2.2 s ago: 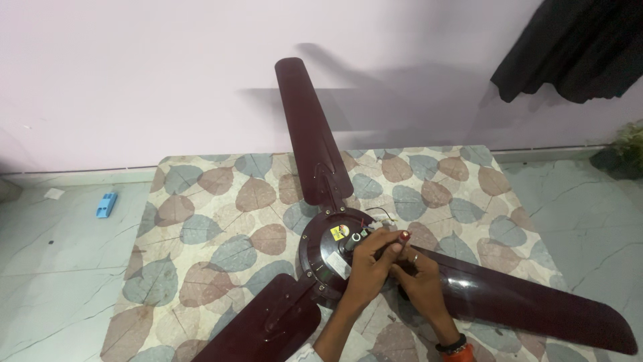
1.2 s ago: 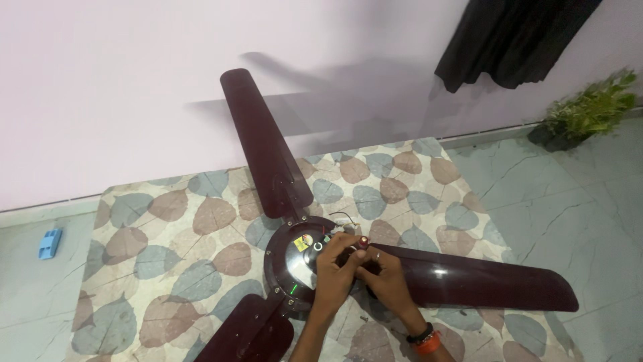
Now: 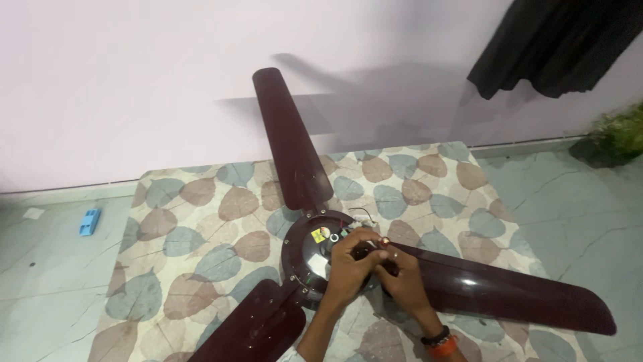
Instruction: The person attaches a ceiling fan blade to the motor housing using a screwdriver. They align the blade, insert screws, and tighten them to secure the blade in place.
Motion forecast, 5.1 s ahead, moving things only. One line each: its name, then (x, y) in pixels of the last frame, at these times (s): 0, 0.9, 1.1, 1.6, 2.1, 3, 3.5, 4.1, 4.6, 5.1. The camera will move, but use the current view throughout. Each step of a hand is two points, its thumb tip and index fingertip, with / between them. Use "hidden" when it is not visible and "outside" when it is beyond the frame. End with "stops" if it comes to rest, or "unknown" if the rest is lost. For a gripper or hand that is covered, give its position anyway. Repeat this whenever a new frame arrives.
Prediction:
screwdriver with red cap: (380, 248) (389, 245) (390, 245) (386, 248) (385, 242) (381, 245) (382, 246) (392, 248) (428, 256) (428, 262)
left hand: (386, 254)/(382, 243) (379, 244)/(384, 235) (377, 243)/(385, 233) (392, 257)/(391, 244) (385, 247)/(389, 235) (390, 254)/(386, 237) (384, 250)/(386, 237) (386, 252)/(391, 237) (370, 271)/(375, 262) (381, 326)/(389, 313)
right hand: (372, 265)/(373, 251) (379, 261)/(376, 257) (379, 263)/(375, 255) (378, 265)/(377, 258) (376, 261)/(375, 255) (375, 262)/(374, 250) (375, 265)/(374, 258) (377, 264)/(377, 254) (402, 251)/(400, 246) (401, 251)/(398, 245)

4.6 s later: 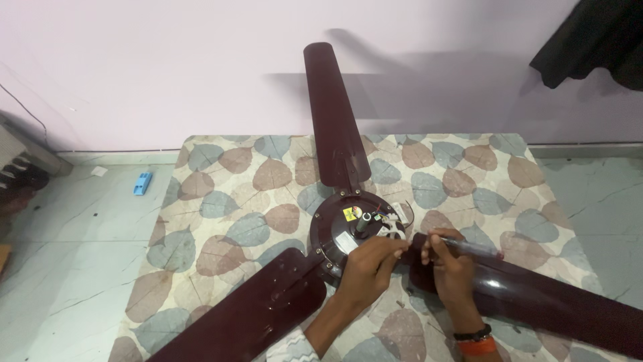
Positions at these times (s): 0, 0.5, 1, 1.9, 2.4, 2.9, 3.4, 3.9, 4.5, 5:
screwdriver with red cap: (462, 246) (461, 252) (457, 255) (461, 250) (460, 254) (462, 254) (457, 254) (445, 246) (426, 239) (415, 227)
white cylindrical fan capacitor: (399, 212) (399, 212) (399, 212) (387, 201) (394, 189) stops
left hand: (399, 252)/(405, 244) (404, 309)/(413, 297) (399, 309)/(404, 301) (393, 242)/(402, 228) (404, 237)/(411, 229) (405, 244)/(407, 240) (398, 243)/(407, 235) (403, 240)/(409, 231) (402, 236)/(407, 230) (404, 232)/(407, 225)
right hand: (435, 238)/(432, 233) (433, 238)/(430, 232) (427, 241)/(422, 235) (431, 235)/(426, 234) (435, 236)/(430, 227) (434, 236)/(428, 227) (429, 238)/(424, 228) (417, 240)/(418, 239) (406, 238)/(412, 239) (410, 234)/(414, 228)

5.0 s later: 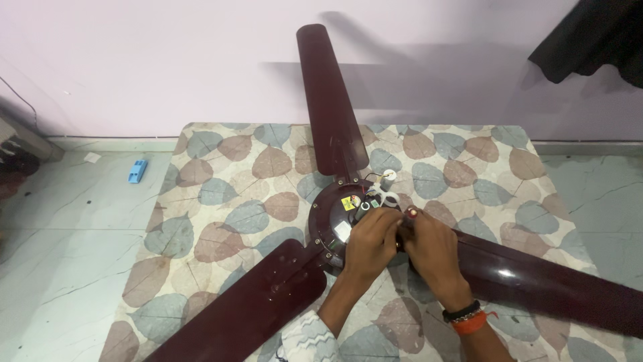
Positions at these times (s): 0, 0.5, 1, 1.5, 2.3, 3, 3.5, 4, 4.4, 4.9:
screwdriver with red cap: (408, 218) (401, 223) (405, 209) (442, 205) (446, 208) (441, 210) stops
left hand: (396, 222)/(399, 215) (392, 216)/(394, 211) (395, 217)/(395, 212) (397, 218)/(401, 210) (395, 231)/(405, 224) (399, 234)/(404, 223) stops
right hand: (404, 225)/(407, 219) (402, 227)/(405, 221) (405, 218)/(407, 207) (429, 206)/(433, 201) (434, 208)/(431, 204) (430, 210)/(430, 206) stops

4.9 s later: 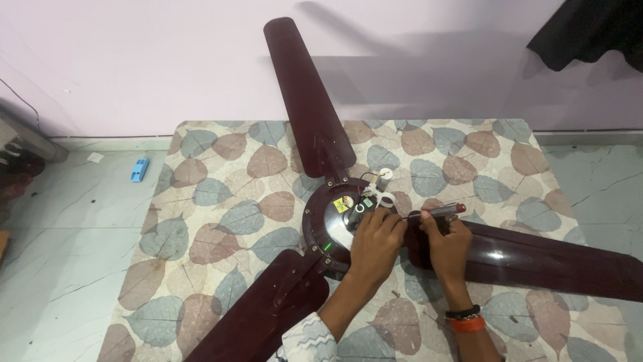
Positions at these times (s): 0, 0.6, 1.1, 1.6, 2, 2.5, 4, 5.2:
left hand: (399, 234)/(403, 224) (398, 233)/(404, 217) (397, 228)/(400, 219) (391, 230)/(399, 219) (389, 233)/(399, 219) (391, 232)/(400, 223) (387, 231)/(401, 209) (390, 228)/(402, 207)
right hand: (424, 213)/(425, 209) (424, 214)/(425, 208) (424, 213)/(425, 207) (425, 214)/(425, 210) (424, 213)/(424, 207) (423, 214)/(423, 209) (427, 219)/(423, 214) (413, 217)/(413, 203)

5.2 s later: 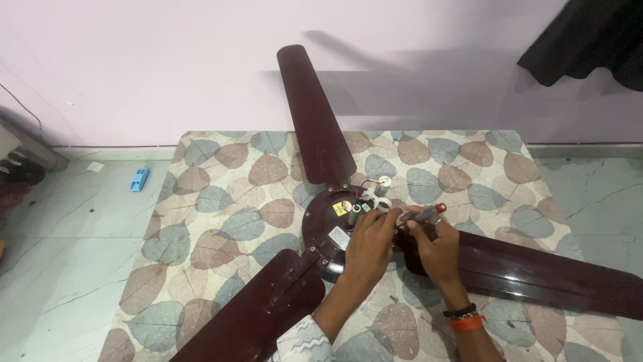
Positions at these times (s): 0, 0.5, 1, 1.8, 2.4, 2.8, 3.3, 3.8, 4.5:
left hand: (387, 233)/(398, 212) (385, 238)/(397, 206) (393, 232)/(403, 208) (386, 241)/(403, 198) stops
right hand: (410, 222)/(409, 209) (406, 224)/(407, 217) (403, 224)/(405, 218) (401, 226)/(406, 222) (399, 229)/(400, 225) (401, 226)/(404, 224) stops

